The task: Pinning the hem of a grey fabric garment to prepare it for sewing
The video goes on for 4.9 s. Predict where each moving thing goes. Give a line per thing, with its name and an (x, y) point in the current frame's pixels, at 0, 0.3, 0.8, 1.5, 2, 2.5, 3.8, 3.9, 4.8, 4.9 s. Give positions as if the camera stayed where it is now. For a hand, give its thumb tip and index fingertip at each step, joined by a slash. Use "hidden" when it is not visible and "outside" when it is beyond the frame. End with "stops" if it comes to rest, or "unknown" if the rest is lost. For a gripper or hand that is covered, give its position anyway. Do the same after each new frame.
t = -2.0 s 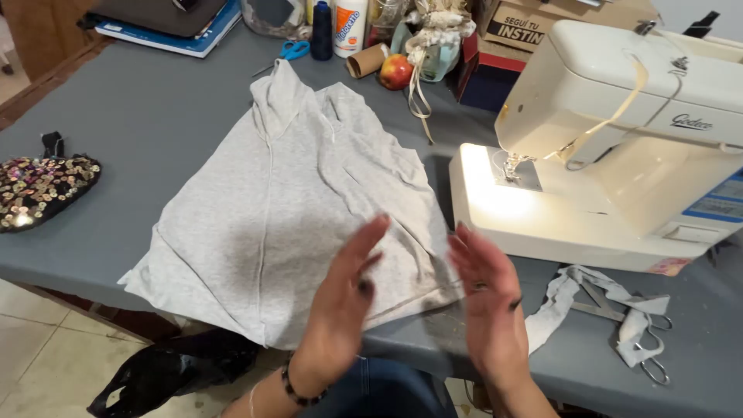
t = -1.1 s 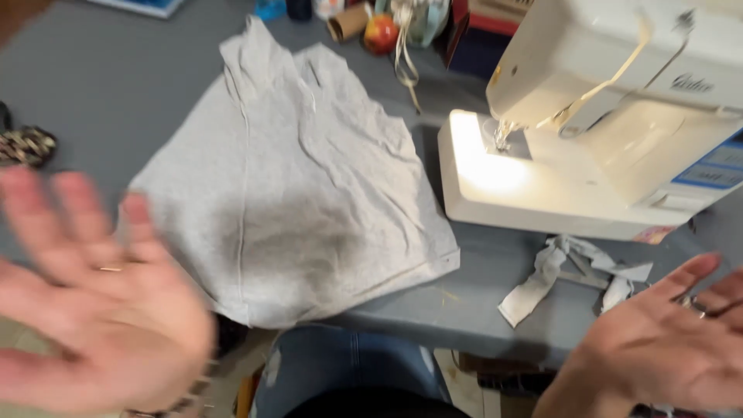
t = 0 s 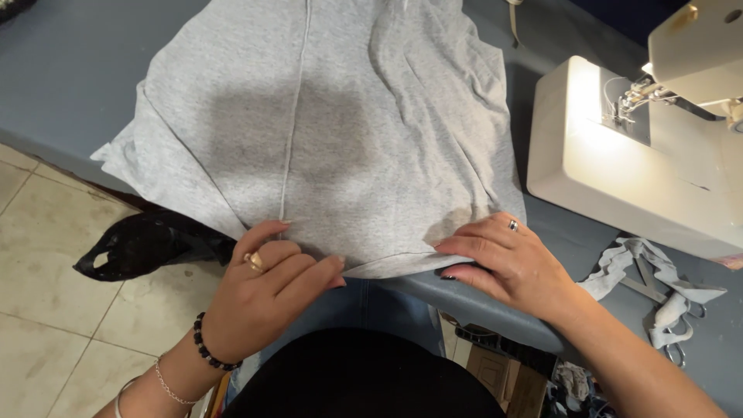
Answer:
light grey garment: (319, 130) (313, 135) (319, 135) (328, 127) (332, 135) (332, 124) (326, 119) stops
left hand: (343, 275)/(338, 264) (321, 271)/(322, 267) (319, 237)/(313, 242) (378, 266)/(375, 247) (374, 265)/(373, 266) (384, 246)/(359, 262) (374, 233)/(338, 246) (374, 231)/(337, 242) (377, 273)/(378, 242) (364, 264)/(373, 242)
right hand: (448, 274)/(440, 248) (424, 269)/(417, 255) (433, 276)/(425, 255) (460, 271)/(465, 236) (459, 273)/(449, 259) (473, 240)/(457, 229) (440, 275)/(424, 254) (432, 277)/(414, 250) (407, 294)/(392, 240) (415, 291)/(405, 238)

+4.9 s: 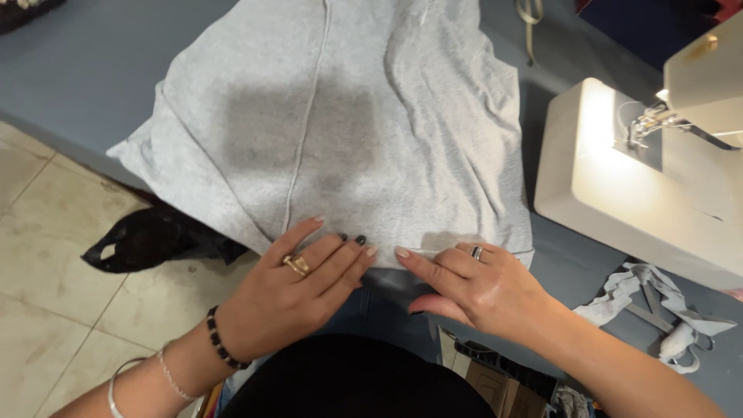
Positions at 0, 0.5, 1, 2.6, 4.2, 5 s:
light grey garment: (337, 128) (365, 115) (365, 100) (357, 121) (366, 107) (376, 110)
sequined black pincushion: (21, 9) (21, 9) (21, 9) (21, 9) outside (622, 296)
left hand: (361, 275)/(372, 253) (366, 272)/(370, 257) (362, 253)/(374, 243) (374, 271)/(384, 254) (363, 257)/(375, 257) (371, 262)/(386, 242)
right hand: (411, 304)/(404, 250) (383, 273)/(386, 253) (392, 264)/(391, 248) outside (2, 21)/outside (601, 328)/(645, 293)

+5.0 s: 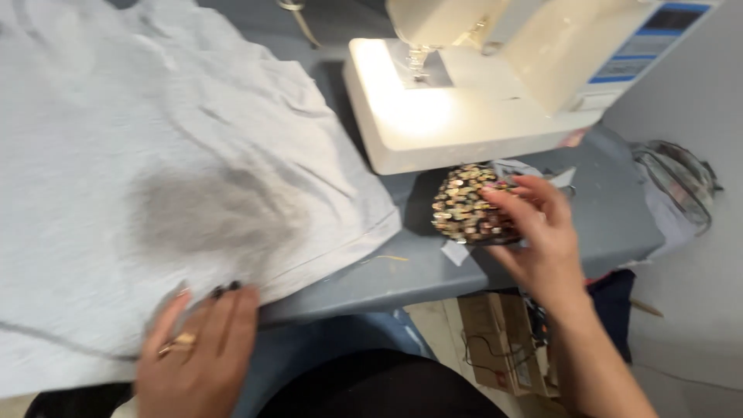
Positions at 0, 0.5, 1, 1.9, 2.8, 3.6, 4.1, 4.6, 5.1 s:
light grey garment: (151, 186) (212, 167) (212, 172) (141, 211) (129, 224) (134, 218) (133, 212) (136, 207) (146, 206)
sequined black pincushion: (474, 206) (461, 214) stops
sewing pin: hidden (479, 213) (479, 218) (478, 221) (334, 273) (320, 279) (323, 278) (323, 276) (316, 276)
left hand: (241, 321)/(252, 290) (258, 336)/(249, 301) (238, 314)/(252, 290) (246, 313)/(249, 297) (222, 316)/(233, 292) (226, 306)/(234, 291) (236, 305)/(243, 283) (252, 292)/(254, 288) (242, 296)/(249, 289)
right hand: (481, 237)/(488, 193) (501, 213)/(495, 204) (495, 214)/(488, 207) (475, 221)/(476, 216) (300, 265)/(305, 270) (295, 270)/(297, 272) (303, 286)/(296, 280) (304, 279)/(304, 280) (307, 267)/(307, 241)

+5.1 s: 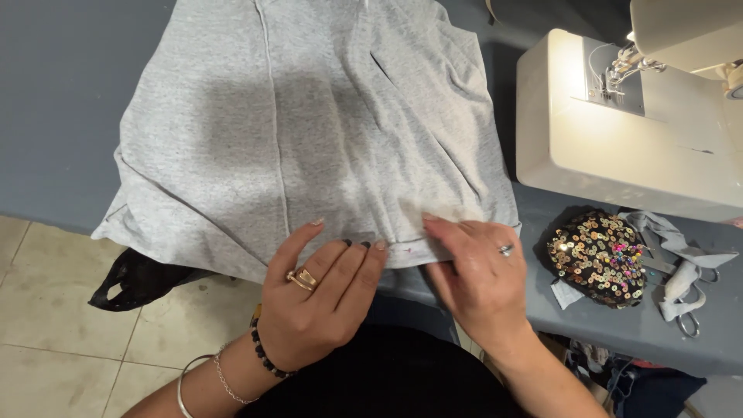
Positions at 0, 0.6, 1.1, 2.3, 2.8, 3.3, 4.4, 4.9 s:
light grey garment: (313, 134) (289, 148) (280, 124) (350, 105) (315, 74) (292, 53) (281, 124) (277, 132)
left hand: (378, 255)/(381, 249) (291, 277)/(287, 263) (288, 262)/(274, 234) (179, 244)/(181, 194) unknown
right hand: (422, 246)/(438, 222) (390, 270)/(375, 246) (475, 198)/(453, 194) (734, 138)/(715, 112) unknown

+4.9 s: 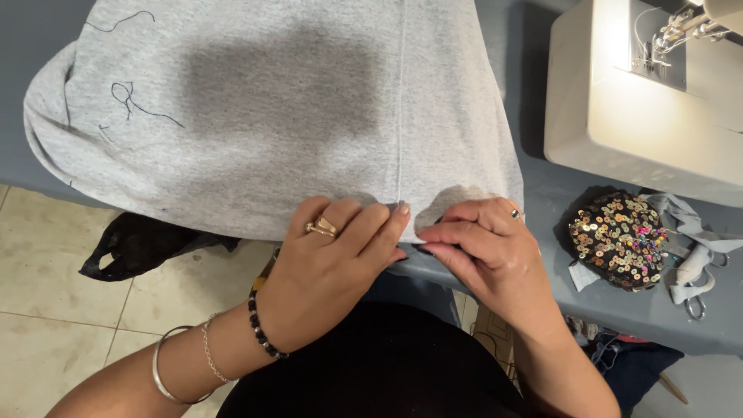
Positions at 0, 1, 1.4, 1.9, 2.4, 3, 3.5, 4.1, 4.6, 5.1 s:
light grey garment: (290, 107) (290, 110) (287, 112) (286, 111) (289, 110) (286, 102) (288, 99) (296, 100) (278, 95) (282, 98)
left hand: (406, 245)/(407, 216) (392, 247)/(396, 237) (353, 246)/(381, 239) (397, 259)/(391, 257) (397, 240)/(382, 246) (394, 217)/(365, 224) (390, 217)/(358, 228) (385, 228)/(364, 218) (293, 215)/(318, 214) (328, 243)/(346, 236)
right hand: (430, 248)/(426, 230) (427, 262)/(422, 234) (425, 263)/(413, 244) (431, 263)/(429, 234) (442, 245)/(433, 235) (468, 222)/(449, 209) (491, 248)/(474, 234) (399, 232)/(387, 197) (388, 233)/(375, 218) (390, 232)/(382, 222)

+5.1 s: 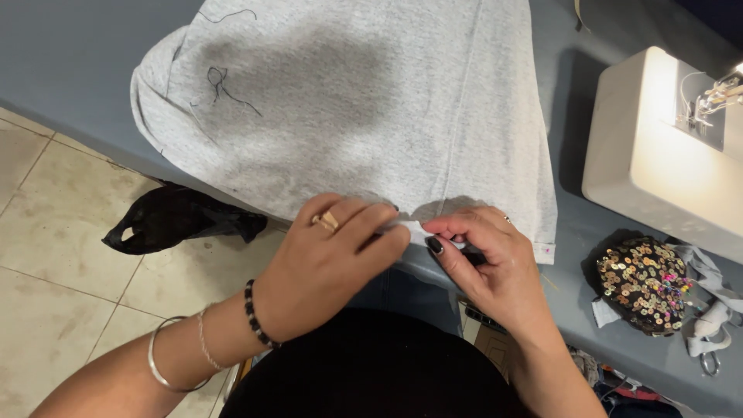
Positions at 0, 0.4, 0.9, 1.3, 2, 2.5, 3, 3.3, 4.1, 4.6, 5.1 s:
left hand: (384, 239)/(401, 235) (382, 230)/(402, 224) (368, 240)/(376, 228) (370, 217)/(372, 215) (391, 242)/(404, 226) (387, 230)/(371, 240) (388, 209)/(358, 222) (389, 211)/(358, 223) (383, 215)/(352, 224) (384, 223)/(362, 219) (364, 227)/(369, 226)
right hand: (435, 239)/(427, 229) (435, 241)/(426, 228) (434, 243)/(421, 232) (435, 244)/(426, 236) (435, 245)/(426, 234) (433, 248)/(424, 238) (449, 228)/(446, 219) (492, 255)/(485, 241) (508, 282)/(519, 253) (426, 237)/(417, 218) (424, 241)/(416, 228)

